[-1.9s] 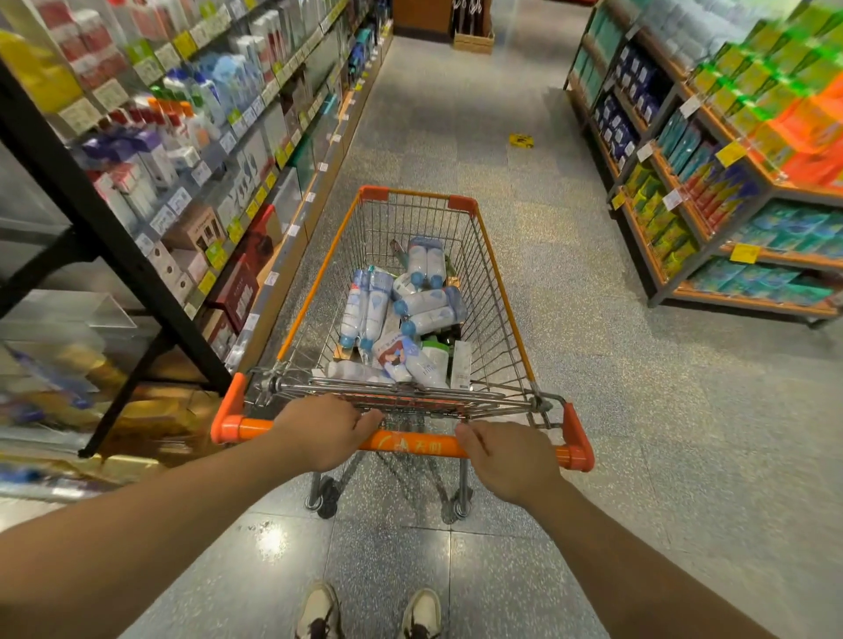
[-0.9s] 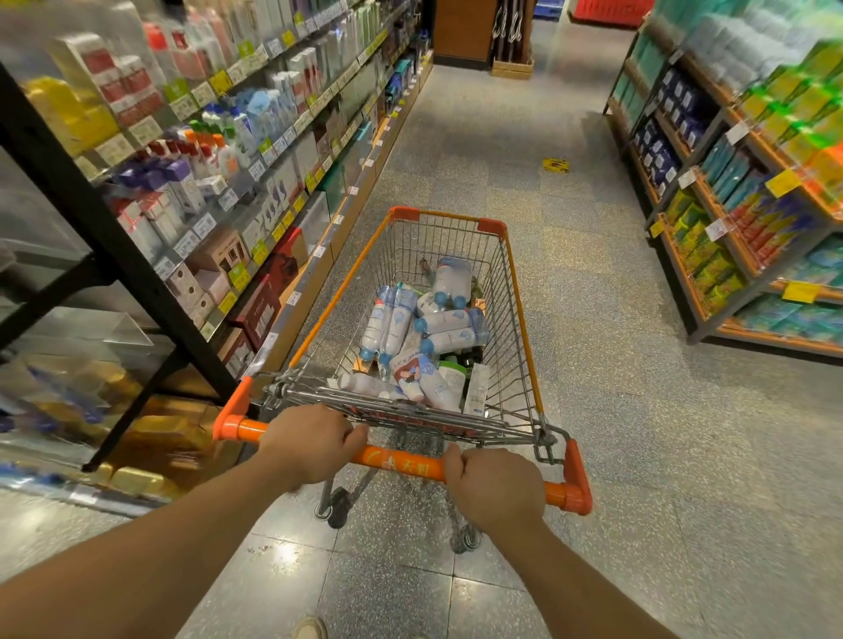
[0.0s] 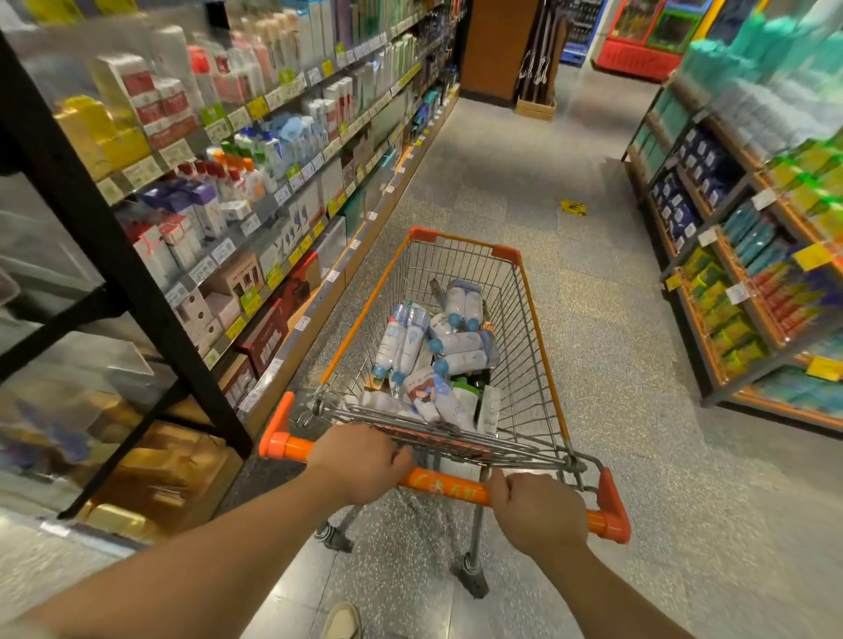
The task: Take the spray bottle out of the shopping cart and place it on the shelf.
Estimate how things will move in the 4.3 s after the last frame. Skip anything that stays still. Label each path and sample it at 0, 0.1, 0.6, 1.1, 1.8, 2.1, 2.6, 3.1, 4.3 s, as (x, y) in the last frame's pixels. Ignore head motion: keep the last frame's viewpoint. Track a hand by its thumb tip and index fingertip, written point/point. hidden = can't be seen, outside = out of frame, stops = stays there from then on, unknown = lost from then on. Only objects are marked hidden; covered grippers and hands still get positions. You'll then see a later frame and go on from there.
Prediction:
orange-trimmed wire shopping cart: (445, 362) (434, 351) (401, 297) (411, 249) (454, 195) (456, 181) (453, 159) (461, 151) (464, 146)
white spray bottle pack with mini bottle: (387, 404) (387, 404) (387, 404) (387, 404) (387, 404) (387, 404) (387, 404) (387, 404) (402, 246)
left hand: (409, 443)/(366, 469) (402, 428)/(360, 454) (374, 362)/(338, 384) (382, 305)/(350, 322) (417, 242)/(388, 258) (425, 223)/(397, 238) (435, 196)/(412, 207) (440, 195)/(420, 199) (416, 183)/(418, 188)
right hand: (494, 465)/(510, 506) (486, 449)/(502, 490) (451, 382)/(463, 420) (446, 323)/(459, 355) (470, 254)/(483, 280) (473, 236)/(484, 262) (481, 212)/(489, 231) (481, 213)/(491, 229) (403, 212)/(406, 220)

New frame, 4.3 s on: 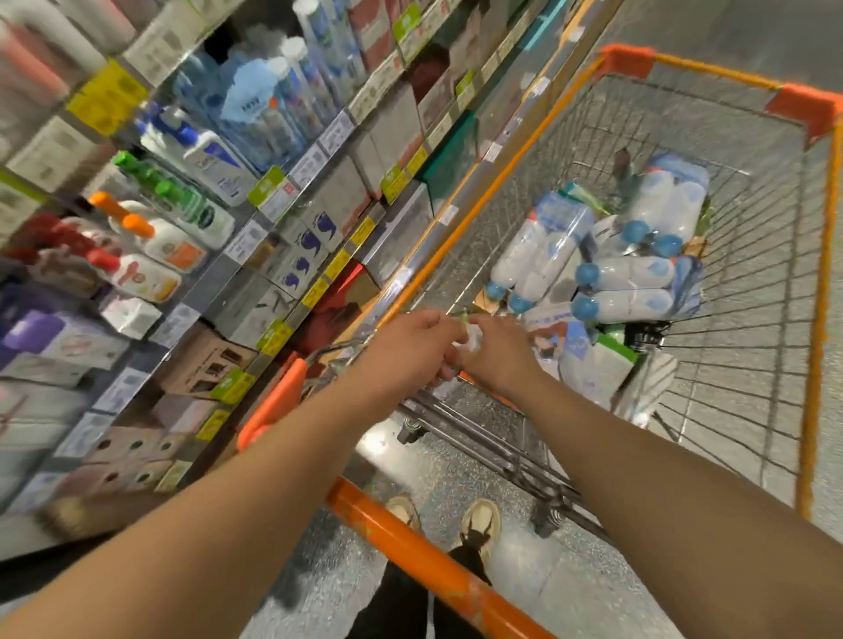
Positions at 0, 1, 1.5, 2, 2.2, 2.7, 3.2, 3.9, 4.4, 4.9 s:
white spray bottle pack with mini bottle: (468, 340) (513, 349) (579, 279) (461, 274) (342, 278) outside outside outside hidden hidden
left hand: (459, 331)/(463, 344) (475, 341)/(475, 361) (569, 295)/(530, 233) (441, 239)/(443, 239) (121, 246)/(249, 256) unknown
right hand: (441, 348)/(463, 333) (518, 344)/(526, 330) (664, 215)/(676, 211) unknown

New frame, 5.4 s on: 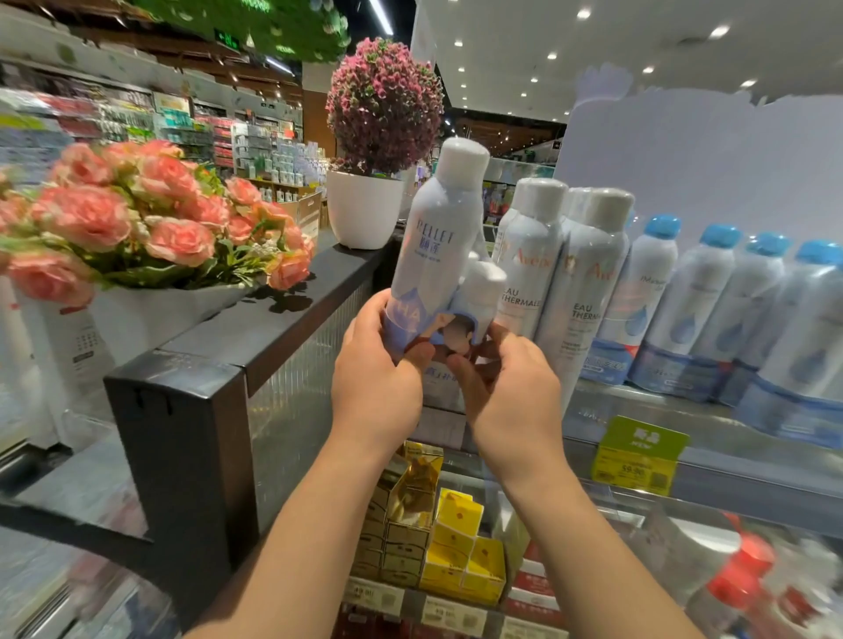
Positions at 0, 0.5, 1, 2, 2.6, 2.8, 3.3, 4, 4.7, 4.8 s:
white spray bottle pack with mini bottle: (441, 277) (435, 280) (432, 289) (434, 286) (436, 281) (435, 279) (436, 297) stops
left hand: (422, 345)/(401, 290) (406, 359)/(397, 297) (420, 341)/(407, 306) (405, 362)/(413, 333) (416, 354)/(415, 325) (417, 358)/(416, 330) (410, 379)/(404, 358) (486, 551)/(496, 531) outside outside
right hand: (456, 350)/(468, 330) (464, 362)/(473, 320) (450, 370)/(463, 330) (429, 394)/(431, 341) (417, 410)/(428, 337) (417, 406)/(425, 334) (439, 394)/(447, 353) (588, 598)/(571, 548) outside outside

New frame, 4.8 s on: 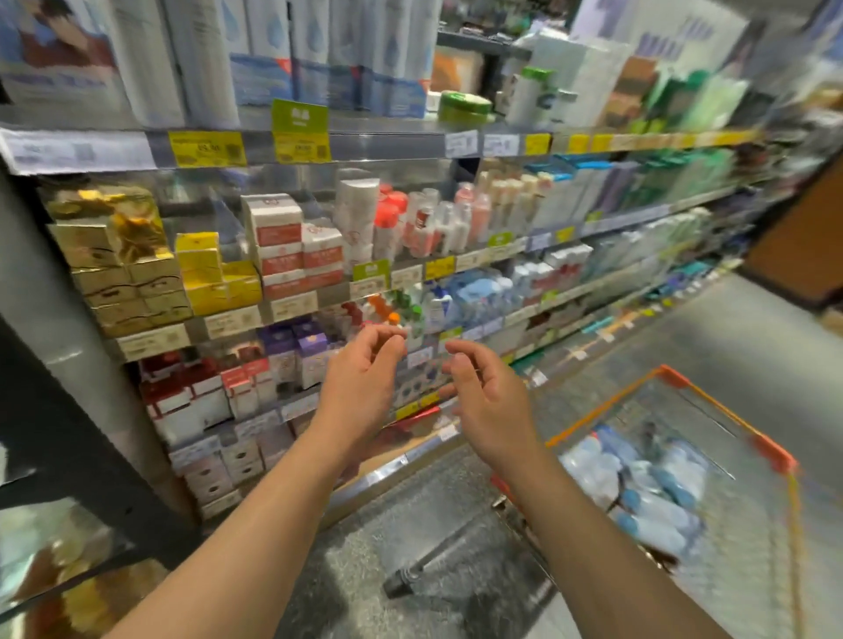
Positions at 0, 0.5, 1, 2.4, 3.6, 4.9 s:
white spray bottle pack with mini bottle: hidden hidden (601, 567) (601, 567) (633, 549) (697, 415)
left hand: (394, 333)/(408, 334) (579, 394)/(588, 402) (698, 435)/(704, 438) (644, 488)/(641, 497) (630, 487)/(634, 491) (742, 450)/(714, 404)
right hand: (455, 352)/(445, 343) (640, 429)/(626, 419) (748, 485)/(735, 476) (651, 528)/(648, 534) (659, 542)/(660, 579) (800, 393)/(780, 404)

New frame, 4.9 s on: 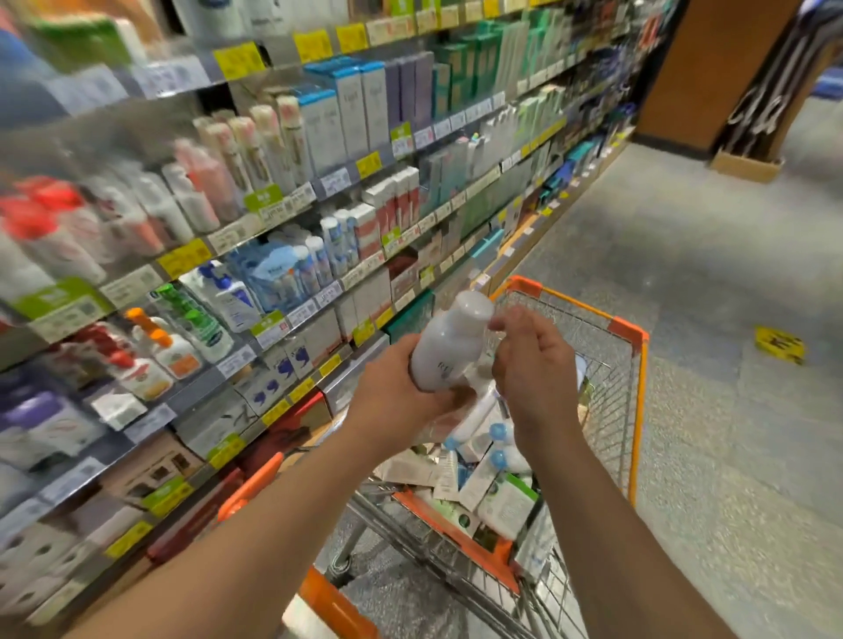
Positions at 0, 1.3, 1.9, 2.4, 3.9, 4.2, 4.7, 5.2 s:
white spray bottle pack with mini bottle: (450, 358) outside outside outside hidden outside outside outside
left hand: (476, 395)/(449, 345) outside outside outside unknown
right hand: (513, 308)/(490, 331) outside outside outside outside outside outside outside

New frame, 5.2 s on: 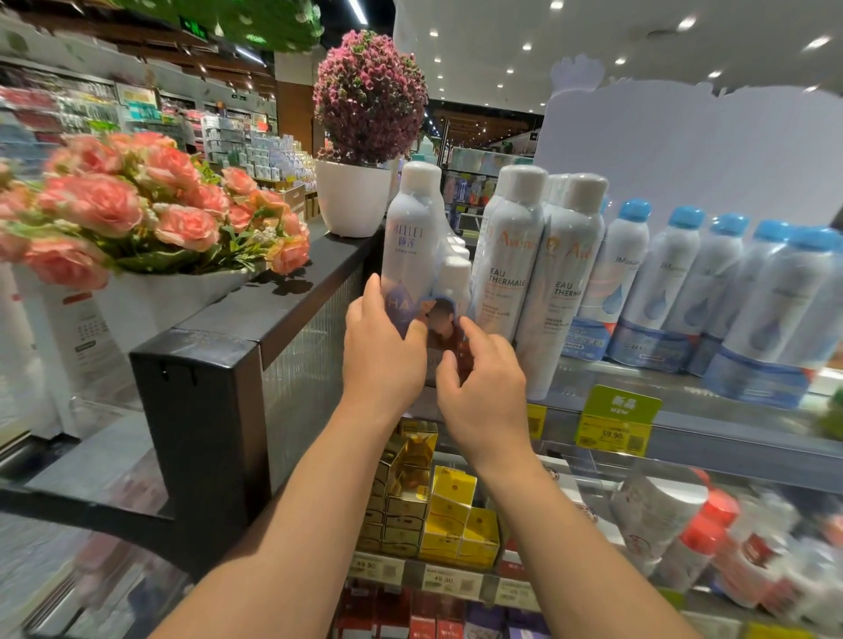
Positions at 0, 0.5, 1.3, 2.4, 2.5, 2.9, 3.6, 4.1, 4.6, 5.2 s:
left hand: (416, 312)/(373, 268) (412, 318)/(387, 280) (419, 386)/(396, 345) unknown
right hand: (450, 349)/(464, 313) (446, 355)/(461, 313) (465, 394)/(473, 365) unknown

